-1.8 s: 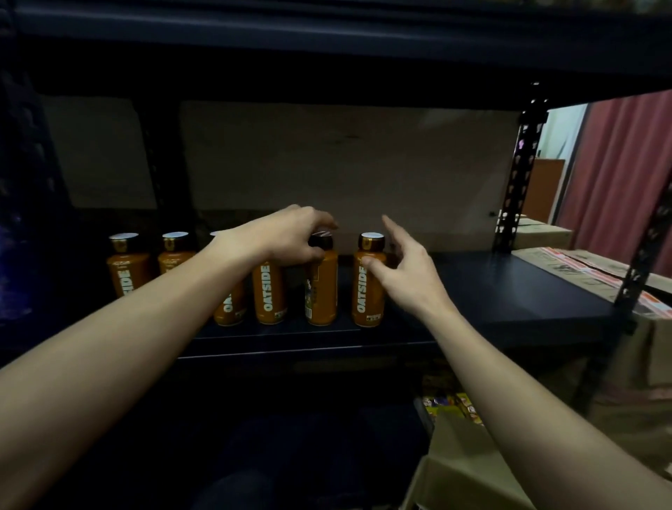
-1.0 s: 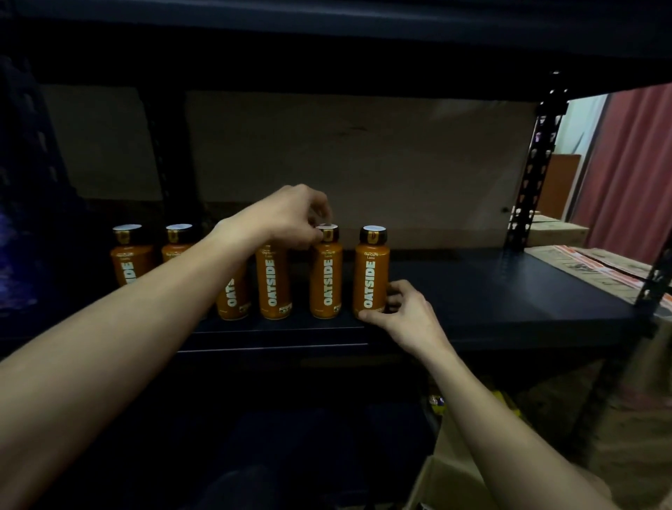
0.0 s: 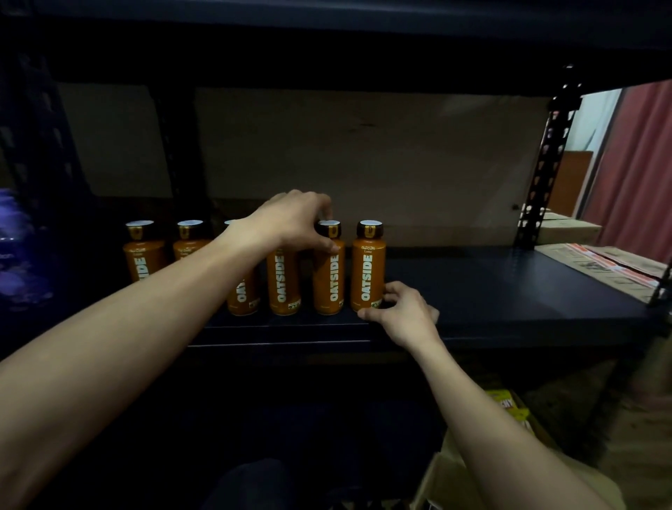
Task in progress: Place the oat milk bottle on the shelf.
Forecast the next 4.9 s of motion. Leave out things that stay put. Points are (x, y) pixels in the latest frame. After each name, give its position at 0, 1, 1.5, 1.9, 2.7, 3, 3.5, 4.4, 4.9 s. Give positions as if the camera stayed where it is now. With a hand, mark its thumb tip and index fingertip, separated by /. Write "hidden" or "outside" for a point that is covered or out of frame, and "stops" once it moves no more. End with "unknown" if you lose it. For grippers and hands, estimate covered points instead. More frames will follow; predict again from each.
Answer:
orange Oatside bottle: hidden hidden outside outside outside outside outside outside (508, 431)
orange Oatside bottle: hidden hidden outside outside outside outside outside outside (566, 469)
left hand: (338, 246)/(332, 217) (341, 242)/(331, 205) (407, 363)/(396, 340) (498, 489)/(487, 463) outside outside outside outside/(508, 472) (517, 400)/(499, 367)
right hand: (359, 303)/(382, 282) (363, 310)/(385, 284) (437, 357)/(442, 340) (535, 500)/(536, 474) outside outside outside outside (535, 430)/(569, 398)

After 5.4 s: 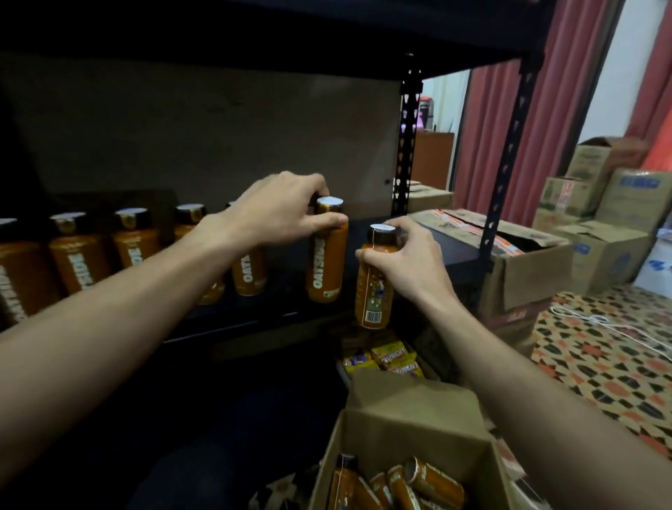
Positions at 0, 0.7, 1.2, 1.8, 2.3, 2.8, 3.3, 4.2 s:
orange Oatside bottle: (327, 251) (290, 243) (289, 248) (288, 248) (288, 246) (289, 246) (288, 245) (287, 251)
orange Oatside bottle: (376, 278) (334, 245) (336, 245) (330, 242) (326, 240) (325, 240) (325, 239) (319, 250)
left hand: (347, 216)/(327, 200) (311, 207)/(286, 191) (309, 209)/(278, 199) (289, 218)/(289, 201) (291, 218)/(286, 198) (291, 217)/(285, 200) (291, 217)/(286, 198) (401, 393)/(397, 347)
right hand: (358, 248)/(377, 230) (318, 219)/(336, 197) (322, 263)/(350, 219) (315, 278)/(343, 241) (309, 278)/(338, 248) (316, 276)/(335, 253) (317, 276)/(338, 253) (420, 383)/(423, 369)

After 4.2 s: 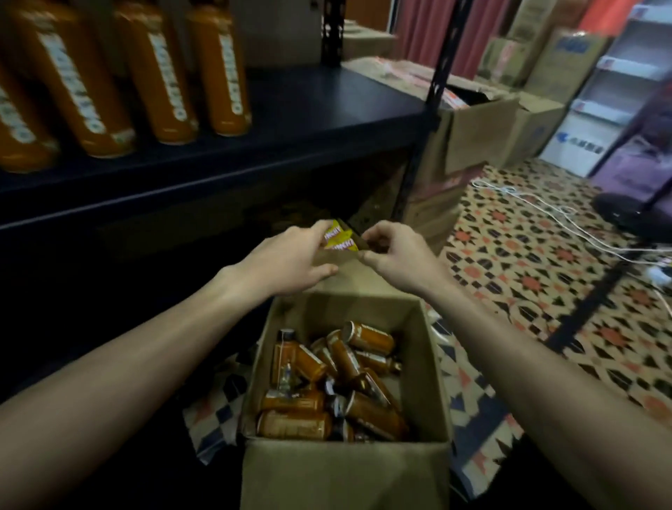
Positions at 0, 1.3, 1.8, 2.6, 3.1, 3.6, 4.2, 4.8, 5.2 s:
orange Oatside bottle: (296, 401) (317, 395) (312, 394) (311, 242) (318, 4) (283, 15) (283, 27) (280, 33) (279, 35)
orange Oatside bottle: (370, 338) (372, 335) (364, 333) (359, 226) (383, 55) (346, 47) (337, 51) (330, 54) (325, 51)
left hand: (340, 267)/(333, 218) (335, 395)/(346, 374) (329, 400)/(340, 381) (314, 230)/(319, 206) (332, 6)/outside outside outside (289, 2)/outside (286, 0)/outside
right hand: (359, 254)/(363, 240) (365, 326)/(373, 335) (351, 329)/(377, 317) (340, 233)/(365, 192) (358, 73)/(397, 14) (328, 67)/(360, 13) (320, 96)/(353, 51) (317, 113)/(338, 80) (316, 113)/(331, 83)

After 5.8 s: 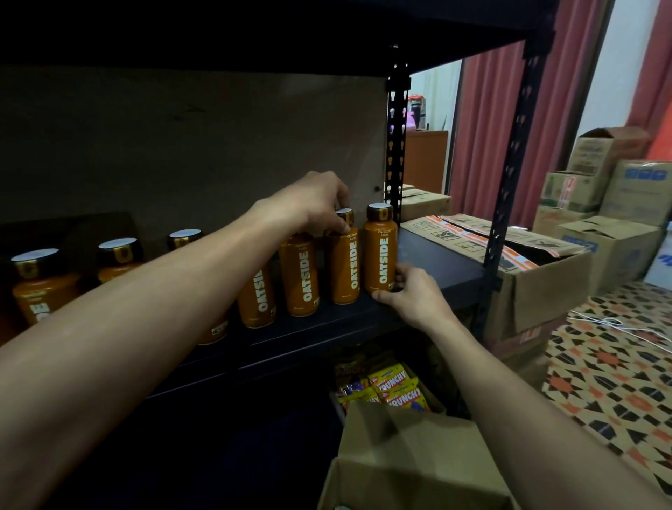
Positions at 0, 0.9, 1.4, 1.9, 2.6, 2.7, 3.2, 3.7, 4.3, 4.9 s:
orange Oatside bottle: outside outside outside outside outside outside outside (378, 447) (430, 282) (437, 236)
orange Oatside bottle: outside outside outside outside outside outside outside (461, 467) (478, 289) (478, 231)
left hand: (352, 224)/(352, 202) (421, 475)/(414, 449) outside outside outside outside outside (381, 433)/(384, 408) (432, 253)/(438, 229) (447, 207)/(449, 195)
right hand: (374, 293)/(385, 265) (457, 465)/(460, 430) outside outside outside outside outside (452, 454)/(455, 404) (467, 277)/(482, 228) (465, 218)/(480, 181)

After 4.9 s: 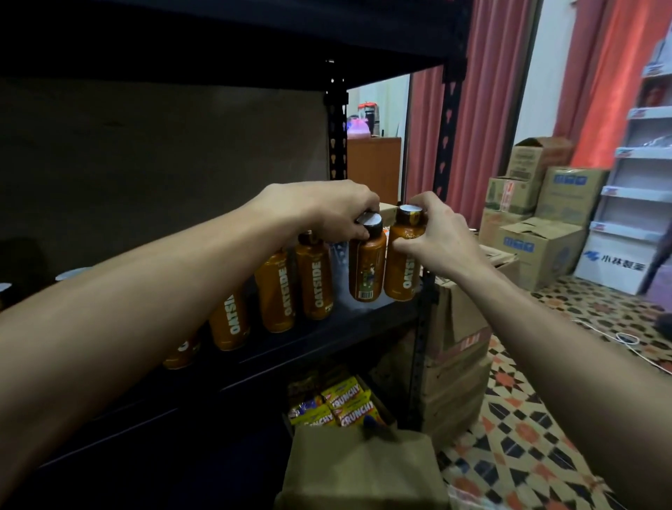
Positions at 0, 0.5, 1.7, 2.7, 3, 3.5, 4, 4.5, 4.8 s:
orange Oatside bottle: (366, 259) (351, 270) (354, 265) (353, 265) (353, 267) (345, 275) stops
orange Oatside bottle: (404, 253) (392, 264) (386, 257) stops
left hand: (373, 230)/(377, 217) (351, 240)/(351, 234) (358, 234)/(364, 211) (356, 233)/(362, 209) (358, 233)/(360, 212) (353, 405)/(349, 361) outside outside outside
right hand: (393, 240)/(407, 202) (382, 250)/(391, 212) (382, 296)/(394, 267) (384, 293)/(392, 269) (396, 308)/(403, 275) (392, 405)/(394, 370) outside outside outside

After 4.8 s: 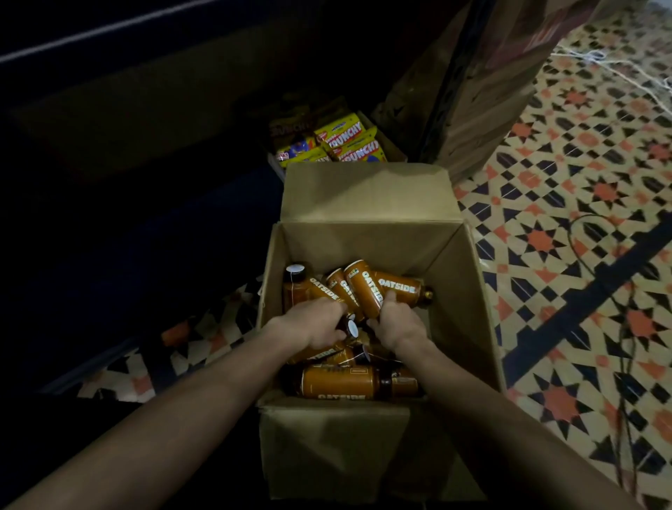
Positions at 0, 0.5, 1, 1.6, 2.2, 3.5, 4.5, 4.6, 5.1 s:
orange Oatside bottle: (323, 345) (331, 344) (327, 330) (255, 257) hidden hidden hidden hidden hidden
orange Oatside bottle: (366, 290) (370, 288) (376, 285) (340, 210) hidden hidden hidden hidden hidden
left hand: (347, 333)/(347, 311) (345, 348)/(353, 313) (341, 329)/(339, 303) (272, 179)/(261, 149) unknown
right hand: (368, 324)/(386, 295) (369, 318)/(386, 300) (373, 274)/(386, 248) (326, 166)/(349, 119) unknown

